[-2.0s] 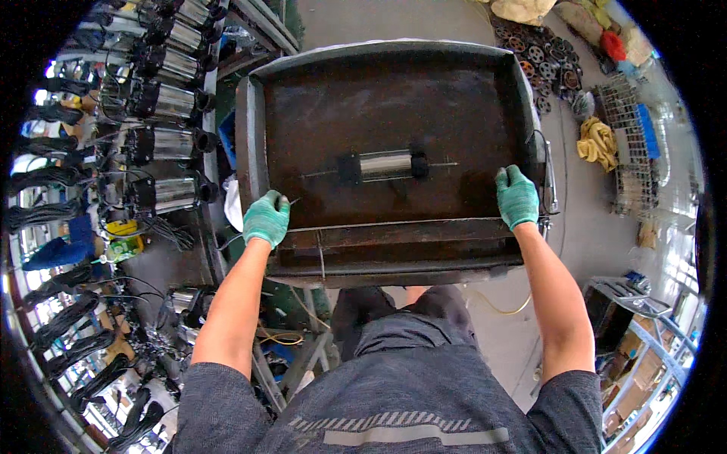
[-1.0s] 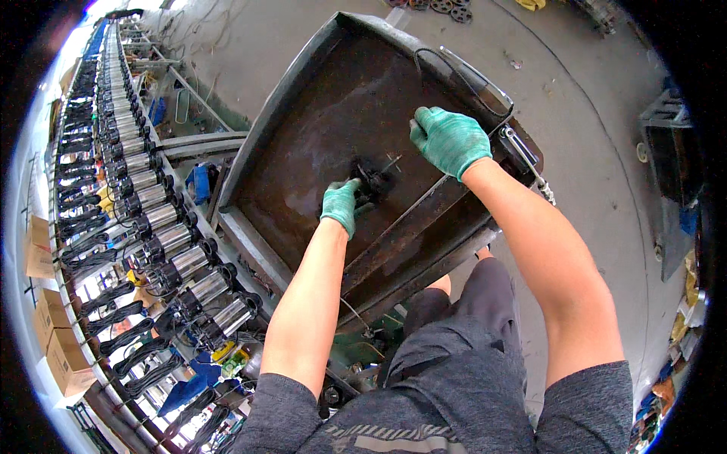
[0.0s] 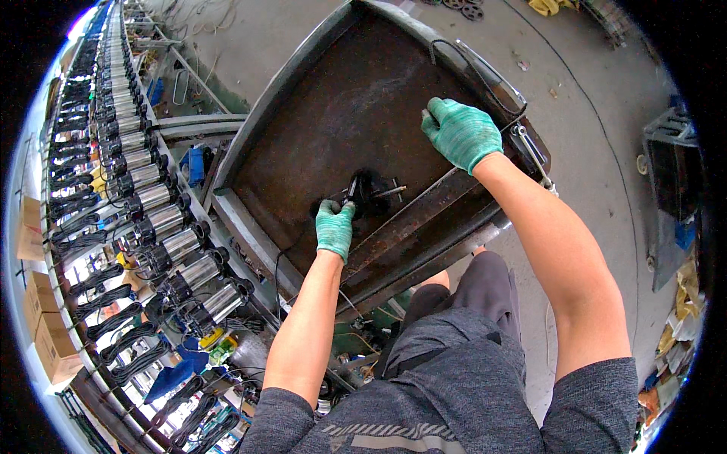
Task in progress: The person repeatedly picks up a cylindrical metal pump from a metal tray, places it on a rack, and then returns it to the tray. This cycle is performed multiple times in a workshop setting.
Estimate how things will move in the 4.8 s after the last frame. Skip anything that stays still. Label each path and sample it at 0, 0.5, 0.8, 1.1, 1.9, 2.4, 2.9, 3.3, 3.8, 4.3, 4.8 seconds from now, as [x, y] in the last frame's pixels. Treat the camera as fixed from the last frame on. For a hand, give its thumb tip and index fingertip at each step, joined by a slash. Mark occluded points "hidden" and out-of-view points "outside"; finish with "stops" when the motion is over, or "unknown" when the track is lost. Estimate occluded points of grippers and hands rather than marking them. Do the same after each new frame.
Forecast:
steel cylindrical pump with black ends: [360, 195] [339, 204] [293, 259] [305, 292] [378, 280] [381, 270] [386, 256] stops
metal T-handle wrench: [311, 225] [311, 225] [311, 225] [311, 225] [311, 225] [341, 290] [347, 275] [342, 280] [341, 283] stops
short metal rod fitting: [392, 191] [372, 204] [338, 273] [352, 283] [441, 238] [450, 250] stops
left hand: [352, 202]/[343, 209] [320, 219]/[309, 230] [285, 278]/[270, 290] [310, 306]/[293, 316] [414, 289]/[394, 280] [320, 303]/[323, 296] [329, 286]/[335, 282] [331, 297]/[330, 287] [329, 298]/[327, 289] [338, 304]/[326, 293] [335, 300]/[326, 290]
right hand: [428, 114]/[437, 114] [428, 113]/[438, 113] [385, 170]/[374, 151] [381, 278]/[361, 261] [458, 237]/[446, 230] [388, 264]/[377, 247] [390, 248]/[388, 237] stops

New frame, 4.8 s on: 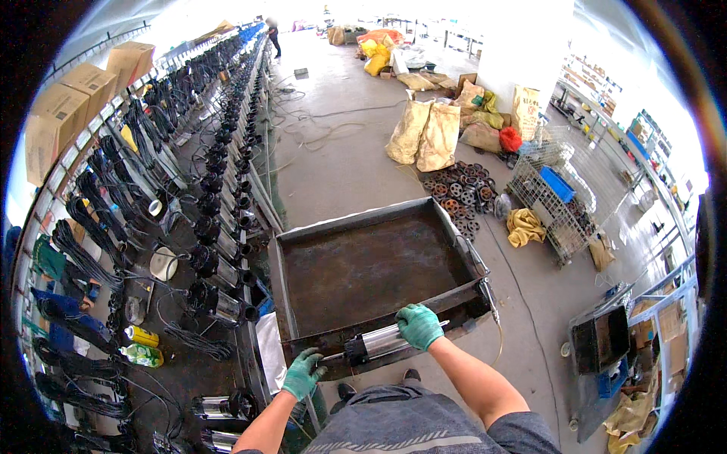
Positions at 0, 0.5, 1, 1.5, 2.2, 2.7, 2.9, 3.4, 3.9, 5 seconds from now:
metal T-handle wrench: [327, 358] [324, 358] [326, 357] [298, 354] stops
short metal rod fitting: [444, 322] [444, 322] [444, 322] [440, 325] [434, 327] [434, 326] [429, 327] stops
left hand: [322, 364]/[318, 354] [321, 365]/[315, 354] [313, 350]/[317, 350] [289, 350]/[286, 352] [365, 366]/[351, 340] [364, 364]/[348, 339] [364, 363]/[347, 339] [365, 362]/[347, 338] [362, 362]/[347, 338] [313, 369]/[293, 360]
right hand: [401, 320]/[401, 318] [400, 320]/[400, 318] [402, 318]/[401, 316] [407, 318]/[405, 316] [434, 329]/[437, 331] [429, 329]/[437, 329] [428, 316]/[436, 329] [435, 331]/[437, 330] [435, 323]/[430, 323] [428, 316]/[423, 315]

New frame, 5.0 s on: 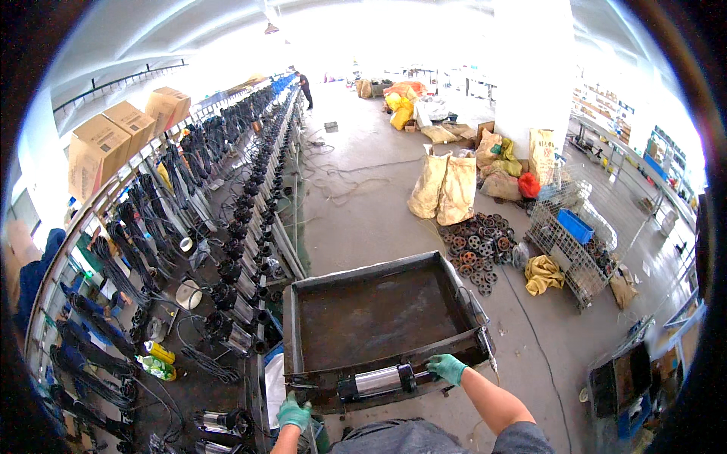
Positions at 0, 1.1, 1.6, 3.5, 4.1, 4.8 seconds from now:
steel cylindrical pump with black ends: [377, 382] [419, 365] [423, 364] [404, 369] [383, 380] [394, 376]
short metal rod fitting: [425, 373] [484, 343] [482, 343] hidden hidden hidden
left hand: [311, 404]/[295, 394] [348, 378]/[342, 383] [377, 376]/[372, 372] [321, 370]/[321, 373] [264, 376]/[256, 379] [207, 361]/[210, 360]
right hand: [426, 364]/[422, 363] [482, 355]/[489, 354] [458, 360]/[460, 356] [429, 367]/[430, 360] [388, 371]/[386, 366] [400, 369]/[397, 365]

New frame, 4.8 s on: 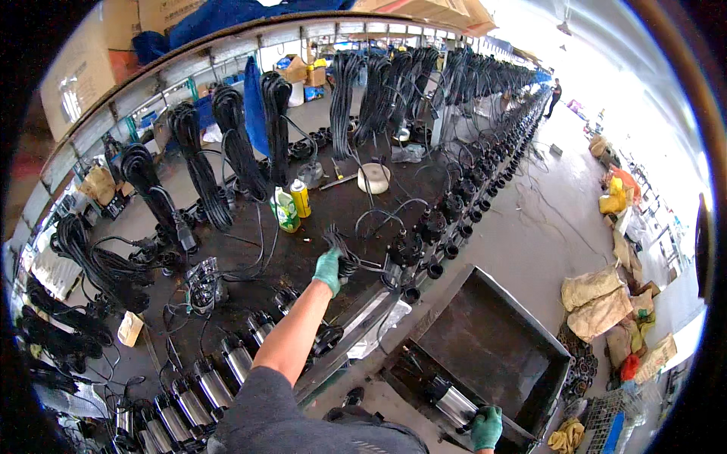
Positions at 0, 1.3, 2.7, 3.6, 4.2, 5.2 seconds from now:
steel cylindrical pump with black ends: [453, 404] [452, 402] [454, 403] [350, 303] [329, 293] [329, 293]
coiled black power cable: [341, 252] [324, 109] [326, 126] [326, 126] hidden hidden
left hand: [342, 254]/[346, 256] [331, 150]/[311, 113] [347, 238]/[348, 227] [273, 233]/[281, 231] [267, 281]/[252, 268] [444, 346]/[427, 344]
right hand: [481, 416]/[482, 411] [481, 413]/[480, 409] [483, 415]/[485, 407] [383, 312]/[385, 313] [428, 329]/[429, 326] [518, 404]/[514, 410]

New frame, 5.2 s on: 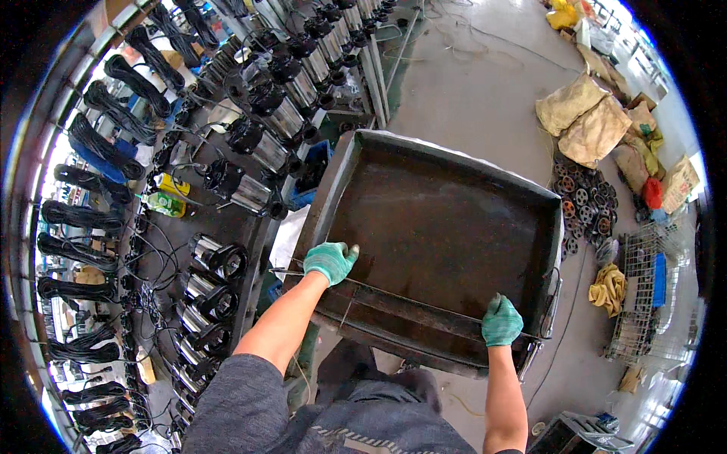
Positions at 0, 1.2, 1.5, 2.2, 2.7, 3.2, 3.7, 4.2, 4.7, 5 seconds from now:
steel cylindrical pump with black ends: [243, 188] [243, 188] [243, 188] [243, 188] [243, 188] [243, 188] [243, 188] [243, 188] [273, 194] [388, 197]
large rectangular metal tray cart: [432, 250] [442, 178] [445, 162] [452, 151] stops
left hand: [357, 249]/[343, 252] [388, 153]/[376, 162] [393, 131]/[380, 139] [402, 120]/[392, 129] [396, 125]/[388, 134] [392, 126]/[383, 134] [400, 118]/[390, 121] [205, 193]/[207, 198] [245, 168]/[261, 177] [324, 142]/[339, 151]
right hand: [497, 296]/[497, 304] [523, 186]/[526, 192] [525, 171]/[528, 176] [532, 164]/[537, 168] [528, 169]/[530, 178] [521, 168]/[523, 177] [520, 163]/[526, 167] [501, 197]/[496, 204] [450, 183]/[447, 189] [418, 203]/[413, 189]

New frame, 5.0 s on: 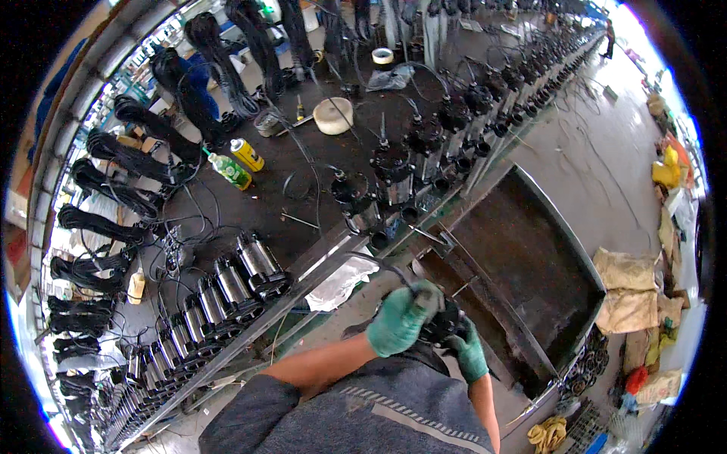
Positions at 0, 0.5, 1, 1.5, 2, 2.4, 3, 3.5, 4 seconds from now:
steel cylindrical pump with black ends: [438, 319] [478, 327] [476, 311] [475, 315] [466, 300] [458, 294] stops
short metal rod fitting: hidden hidden hidden hidden hidden [534, 387] [519, 363] [499, 341] [494, 341]
left hand: [429, 300]/[434, 304] [447, 270]/[443, 281] [440, 276]/[436, 276] [452, 298]/[450, 277] [453, 298]/[447, 270] [446, 291]/[440, 267] stops
right hand: [456, 335]/[460, 317] [511, 354]/[513, 344] [510, 329]/[517, 322] [509, 331]/[517, 324] [521, 362]/[524, 365] [521, 394]/[523, 400] [518, 373]/[516, 370] [499, 347]/[501, 342] [501, 343]/[494, 343]

